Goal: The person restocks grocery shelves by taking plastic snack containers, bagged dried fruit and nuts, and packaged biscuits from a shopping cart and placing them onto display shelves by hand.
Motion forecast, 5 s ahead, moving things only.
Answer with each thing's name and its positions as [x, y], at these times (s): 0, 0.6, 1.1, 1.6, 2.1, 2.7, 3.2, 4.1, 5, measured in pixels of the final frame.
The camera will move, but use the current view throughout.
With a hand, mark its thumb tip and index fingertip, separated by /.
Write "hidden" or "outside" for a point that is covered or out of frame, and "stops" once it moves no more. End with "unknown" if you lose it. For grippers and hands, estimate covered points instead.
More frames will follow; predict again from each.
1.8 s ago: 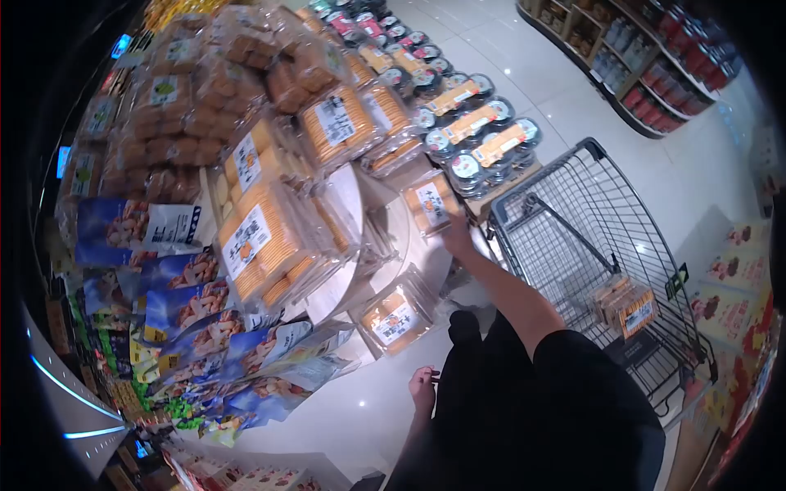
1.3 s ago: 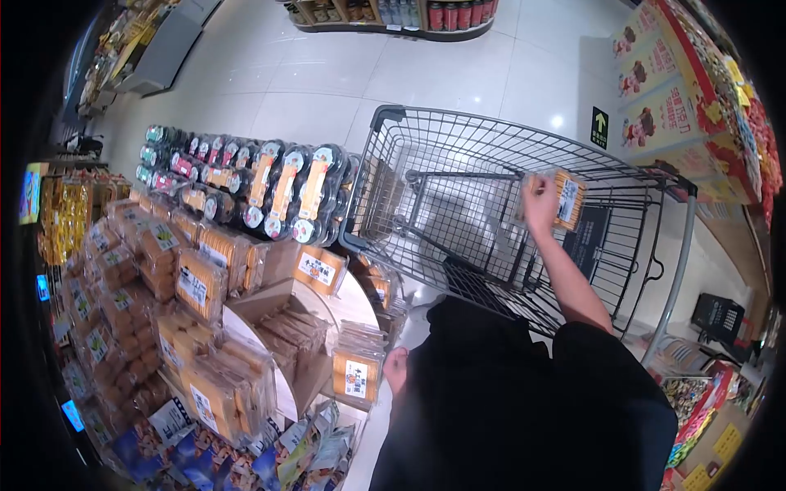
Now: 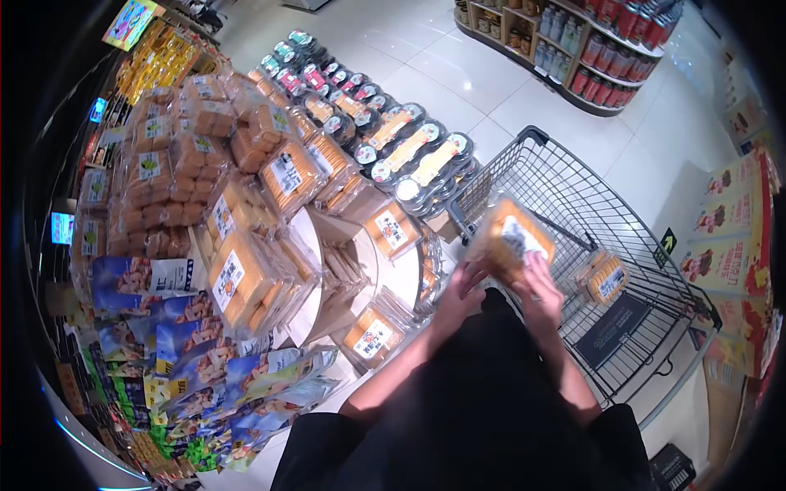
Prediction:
clear box of round biscuits: [511, 243] [403, 243] [399, 228] [388, 225] [383, 224] [383, 224] [383, 224] hidden hidden
clear box of round biscuits: [604, 277] [604, 277] [604, 277] [604, 277] [604, 272] [588, 271] [408, 245] [384, 222] [379, 223]
left hand: [476, 284]/[474, 274] [374, 246]/[372, 241] [367, 226]/[373, 221] [376, 226]/[371, 225] [447, 315]/[449, 315] [489, 279]/[492, 275] [416, 263]/[403, 263] [361, 223]/[351, 228] [440, 318]/[440, 320]
right hand: [520, 287]/[522, 266] [511, 311]/[514, 292] [510, 325]/[511, 299] [543, 293]/[542, 284] [593, 265]/[622, 280] [592, 279]/[597, 275] [431, 290]/[420, 277] [536, 294]/[541, 286] [584, 263]/[585, 269]

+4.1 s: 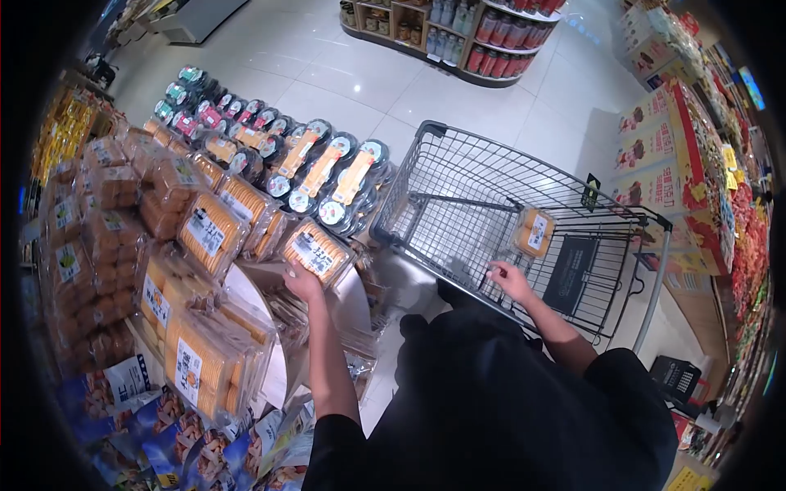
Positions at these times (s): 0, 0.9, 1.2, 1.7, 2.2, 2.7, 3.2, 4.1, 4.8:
clear box of round biscuits: [534, 232] [533, 230] [513, 233] [366, 272] [308, 261] [304, 261] [293, 270] [309, 258] [309, 258]
clear box of round biscuits: hidden hidden [530, 227] [530, 227] [530, 227] [530, 227] [532, 221] [517, 223] [340, 395]
left hand: [295, 260]/[285, 268] [404, 329]/[404, 331] [441, 287]/[441, 283] [367, 295]/[363, 281] [296, 273]/[294, 272] [291, 274]/[287, 277] [284, 279]/[284, 286] [320, 271]/[290, 273] [345, 371]/[328, 354]
right hand: [489, 276]/[490, 266] [521, 230]/[523, 235] [527, 239]/[528, 246] [426, 322]/[430, 318] [513, 286]/[516, 290] [522, 272]/[525, 275] [520, 231]/[542, 228] [518, 235]/[517, 223] [374, 354]/[374, 342]

